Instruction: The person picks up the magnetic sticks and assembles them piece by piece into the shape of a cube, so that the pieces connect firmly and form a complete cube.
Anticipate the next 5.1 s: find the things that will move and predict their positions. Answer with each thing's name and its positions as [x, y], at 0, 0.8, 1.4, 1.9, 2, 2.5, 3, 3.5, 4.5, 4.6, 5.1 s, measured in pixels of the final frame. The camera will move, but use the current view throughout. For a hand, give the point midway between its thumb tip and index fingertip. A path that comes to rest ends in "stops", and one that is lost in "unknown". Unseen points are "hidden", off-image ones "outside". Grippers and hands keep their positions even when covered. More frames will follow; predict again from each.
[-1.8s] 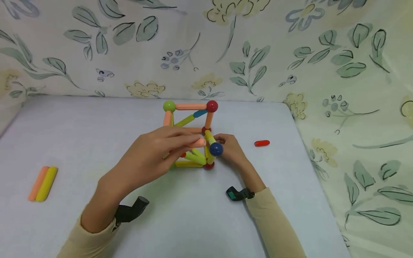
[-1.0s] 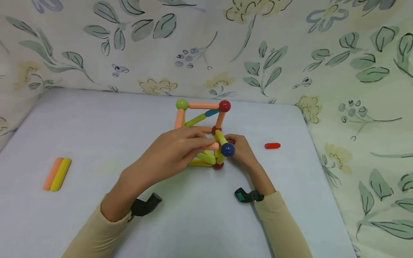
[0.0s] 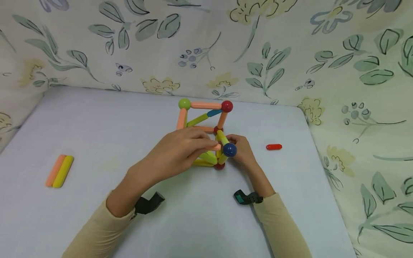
long peach magnetic stick: [213, 147] [211, 148] [210, 148] [207, 148] [205, 148] [202, 147] stops
long yellow magnetic stick: [63, 171] [63, 171] [63, 171] [63, 171] [63, 171] [63, 171] [63, 171] [68, 165] [102, 154] [114, 144] [210, 114]
left hand: [213, 150] [213, 151] [211, 150] [206, 149] [200, 145] [126, 140] [73, 158] [66, 163] [100, 146] [111, 137] [205, 108]
right hand: [221, 141] [225, 160] [220, 159] [229, 152] [229, 147] [223, 144] stops

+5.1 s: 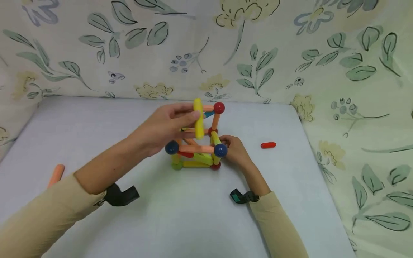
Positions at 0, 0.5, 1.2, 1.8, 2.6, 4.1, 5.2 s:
long yellow magnetic stick: [199, 118] [218, 128] stops
left hand: [195, 112] [218, 121] [220, 124] [221, 128] [221, 127] [155, 108] [176, 164]

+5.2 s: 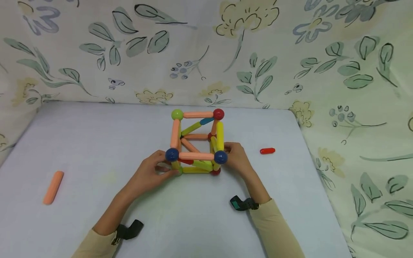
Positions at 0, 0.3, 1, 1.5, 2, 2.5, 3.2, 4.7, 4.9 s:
left hand: [176, 170] [175, 169] [175, 169] [175, 169] [175, 169] [175, 169] [175, 168] [74, 174] [57, 177]
right hand: [217, 150] [220, 144] [213, 127] [214, 131] [218, 145] [213, 150] stops

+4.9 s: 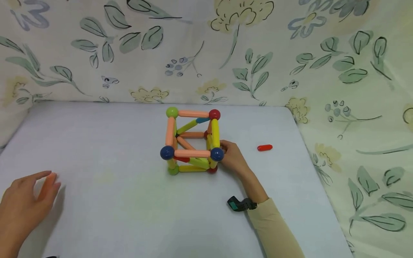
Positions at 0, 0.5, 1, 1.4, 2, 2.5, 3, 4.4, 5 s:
long peach magnetic stick: [46, 187] [48, 186] [59, 176] [104, 138] [176, 115] [188, 125] stops
left hand: [50, 178] [41, 183] [56, 172] [107, 137] [180, 119] [189, 131] [191, 133] [165, 114] [169, 151]

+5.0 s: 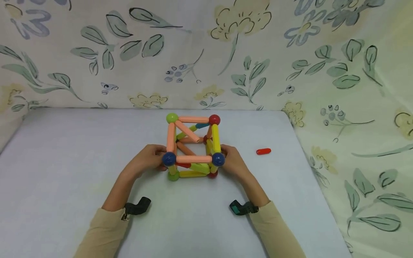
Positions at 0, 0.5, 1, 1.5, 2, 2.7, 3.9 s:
short red magnetic stick: [263, 151] [263, 151] [263, 151] [254, 150] [221, 141] [206, 145] [208, 144]
right hand: [211, 152] [216, 150] [258, 150] [252, 151] [217, 140] [201, 146] [206, 148]

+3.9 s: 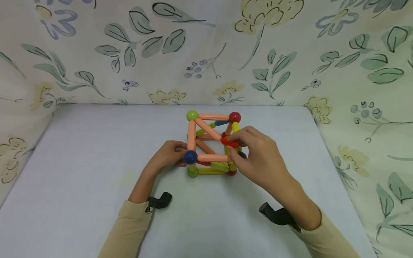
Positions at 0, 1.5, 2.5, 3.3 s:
right hand: [228, 147] [228, 147] [225, 147] [246, 131]

